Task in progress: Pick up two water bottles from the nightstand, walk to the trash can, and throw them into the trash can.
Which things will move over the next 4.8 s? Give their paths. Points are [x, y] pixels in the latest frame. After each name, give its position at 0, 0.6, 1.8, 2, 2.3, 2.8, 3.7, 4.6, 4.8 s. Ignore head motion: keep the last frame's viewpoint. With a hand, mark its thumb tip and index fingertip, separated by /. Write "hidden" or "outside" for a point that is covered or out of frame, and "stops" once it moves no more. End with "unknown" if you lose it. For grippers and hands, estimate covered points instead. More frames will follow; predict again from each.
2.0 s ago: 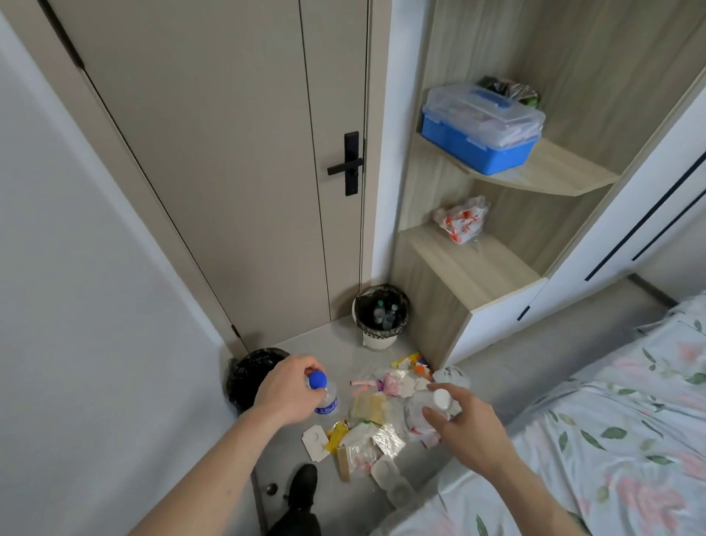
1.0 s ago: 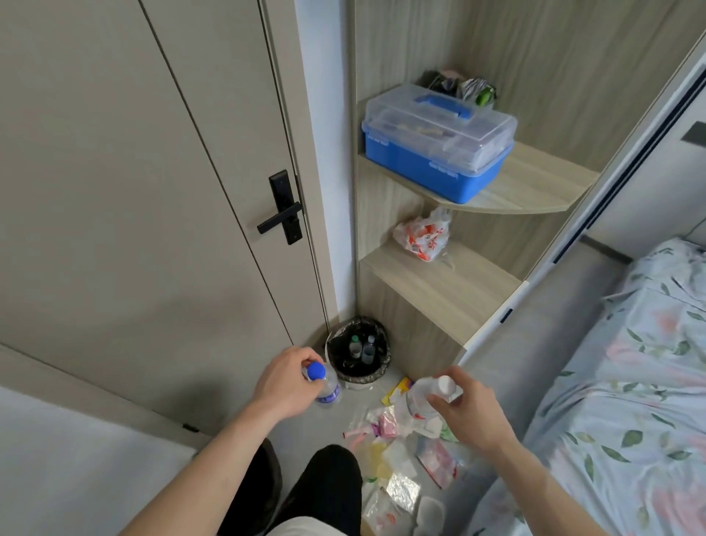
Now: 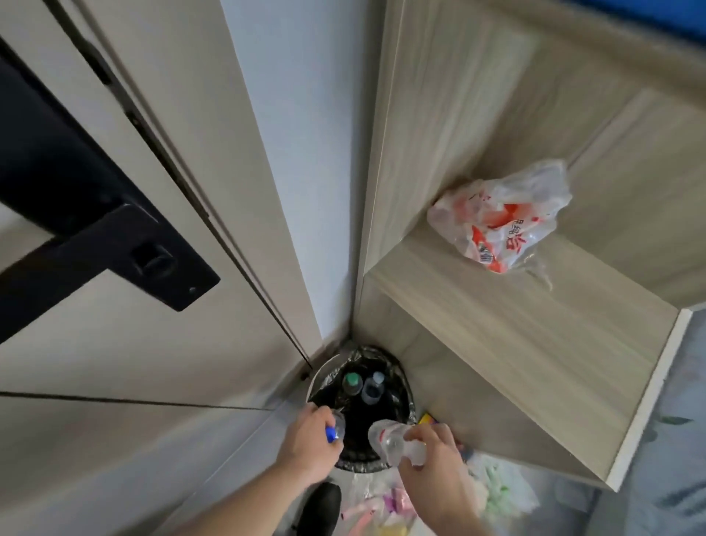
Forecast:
clear bottle with dark blue cap: [334, 427] [346, 413] [339, 402] [339, 402] [339, 402] [339, 402] hidden hidden hidden
clear bottle with white cap: [395, 442] [372, 418] [378, 428] [378, 428] [378, 428] [378, 428] hidden hidden hidden
left hand: [336, 435]/[334, 431] [339, 422]/[343, 413] [325, 441]/[336, 422] [308, 532]/[321, 493] outside unknown
right hand: [402, 456]/[399, 438] [381, 428]/[372, 422] [395, 478]/[386, 438] outside/[419, 514] outside unknown

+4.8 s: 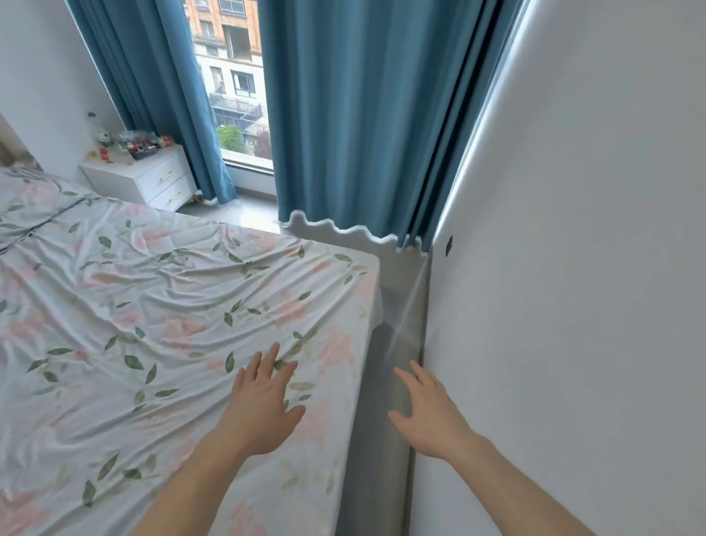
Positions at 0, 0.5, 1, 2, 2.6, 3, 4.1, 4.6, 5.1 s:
left hand: [304, 397]/[295, 355] [312, 288]/[294, 264] [323, 217]/[306, 200] [346, 139]/[329, 133] [333, 118]/[316, 113] [323, 98]/[306, 94] [192, 78]/[176, 75] [149, 77]/[134, 77] [105, 93]/[94, 96]
right hand: [391, 409]/[399, 363] [374, 284]/[369, 257] [370, 214]/[363, 197] [368, 128]/[356, 119] [350, 106]/[336, 99] [337, 89]/[322, 83] [212, 78]/[199, 73] [169, 74]/[157, 74] [137, 83]/[132, 84]

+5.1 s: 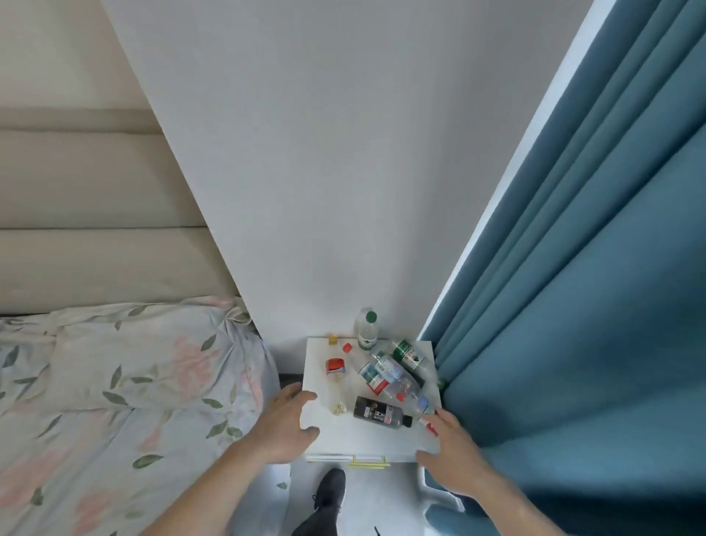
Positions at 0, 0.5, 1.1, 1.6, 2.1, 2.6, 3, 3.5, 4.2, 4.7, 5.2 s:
yellow-capped bottle with red label: [335, 376] [335, 376] [332, 374] [301, 353] [347, 362] [442, 513] outside hidden hidden hidden hidden
green-capped bottle with white and green label: [368, 330] [368, 330] [368, 334] [373, 336] [419, 423] outside outside hidden hidden hidden hidden
left hand: [315, 427]/[313, 392] [336, 363]/[334, 351] [341, 370]/[342, 363] [312, 361]/[301, 356] [356, 379]/[360, 347] outside/[465, 516] outside unknown
right hand: [418, 449]/[423, 410] [386, 344]/[394, 322] [372, 330]/[364, 320] [387, 337]/[382, 326] [421, 415]/[429, 398] outside outside unknown

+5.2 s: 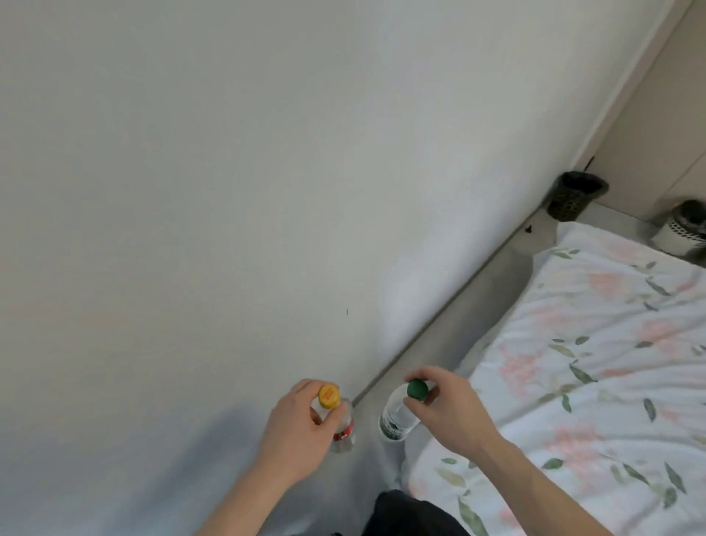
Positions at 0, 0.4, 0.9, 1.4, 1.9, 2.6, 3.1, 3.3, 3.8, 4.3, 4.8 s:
yellow-capped bottle with red label: [338, 417] [402, 310] [490, 245] [551, 213] [587, 170] [647, 130] [667, 111] [676, 108] [700, 92] outside outside
green-capped bottle with white and green label: [402, 411] [453, 345] [521, 295] [575, 274] [613, 226] [663, 186] [688, 165] [694, 162] outside outside outside
left hand: [345, 403]/[341, 395] [416, 305]/[413, 297] [502, 237]/[501, 235] [567, 207]/[567, 206] [601, 163]/[601, 159] [660, 123]/[658, 123] [678, 105]/[681, 103] [687, 103]/[689, 102] outside outside outside
right hand: [409, 400]/[406, 385] [466, 325]/[467, 312] [541, 266]/[547, 255] [600, 240]/[609, 231] [639, 188]/[646, 182] [691, 147]/[699, 141] outside outside outside outside outside

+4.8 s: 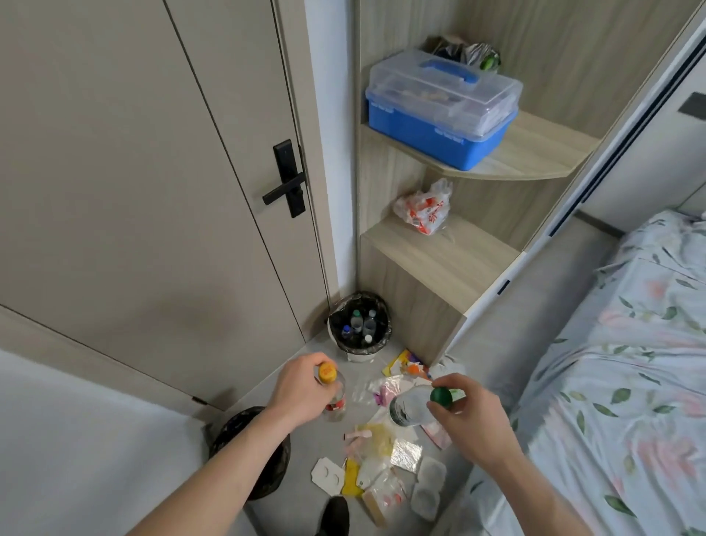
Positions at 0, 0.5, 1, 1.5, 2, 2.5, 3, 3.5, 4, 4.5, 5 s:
yellow-capped bottle with red label: [332, 391] [351, 355] [343, 299] [342, 298] [347, 318] [347, 328] [350, 333] [350, 333] [350, 333] hidden hidden
green-capped bottle with white and green label: [416, 406] [434, 379] [411, 326] [375, 299] [367, 310] [360, 323] [360, 324] [360, 324] [360, 324] [360, 324] hidden
left hand: [333, 385]/[336, 376] [345, 343]/[350, 336] [338, 292]/[342, 289] [341, 297]/[343, 295] [349, 321]/[349, 318] [347, 327]/[347, 323] [343, 332]/[347, 329] [355, 346]/[362, 340] [407, 346]/[425, 340] [494, 484]/[522, 481] outside
right hand: [429, 401]/[432, 386] [443, 375]/[446, 360] [415, 325]/[416, 314] [381, 301]/[380, 294] [373, 312]/[372, 306] [365, 323]/[364, 318] [377, 331]/[372, 322] [403, 382]/[412, 367] [435, 387]/[459, 388] outside outside

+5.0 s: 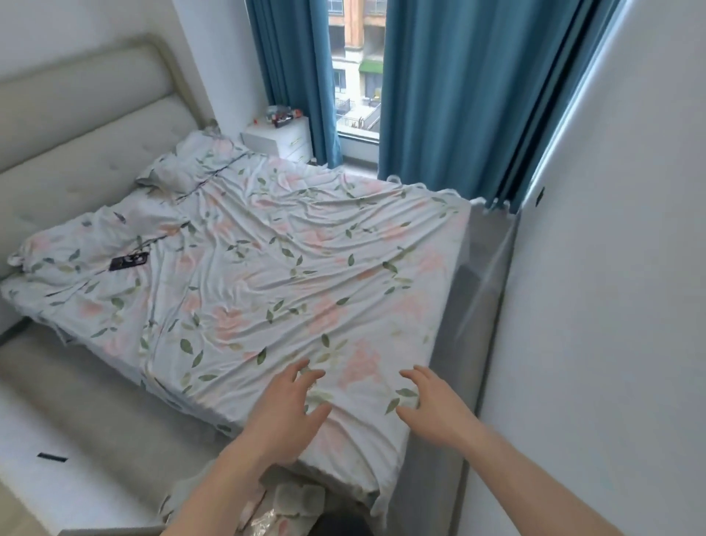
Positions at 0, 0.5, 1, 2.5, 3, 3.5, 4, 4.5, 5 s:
left hand: [330, 400]/[325, 369] [366, 346]/[365, 321] [416, 302]/[412, 275] [439, 144]/[424, 136] [454, 103]/[440, 98] [462, 88]/[451, 84] [459, 65]/[446, 63] [410, 64]/[397, 63] [361, 48]/[350, 46]
right hand: [401, 404]/[403, 367] [447, 382]/[455, 352] [498, 330]/[510, 303] [468, 148]/[459, 139] [483, 107]/[475, 100] [492, 89]/[486, 83] [474, 64]/[465, 60] [426, 57]/[416, 54] [375, 48]/[366, 47]

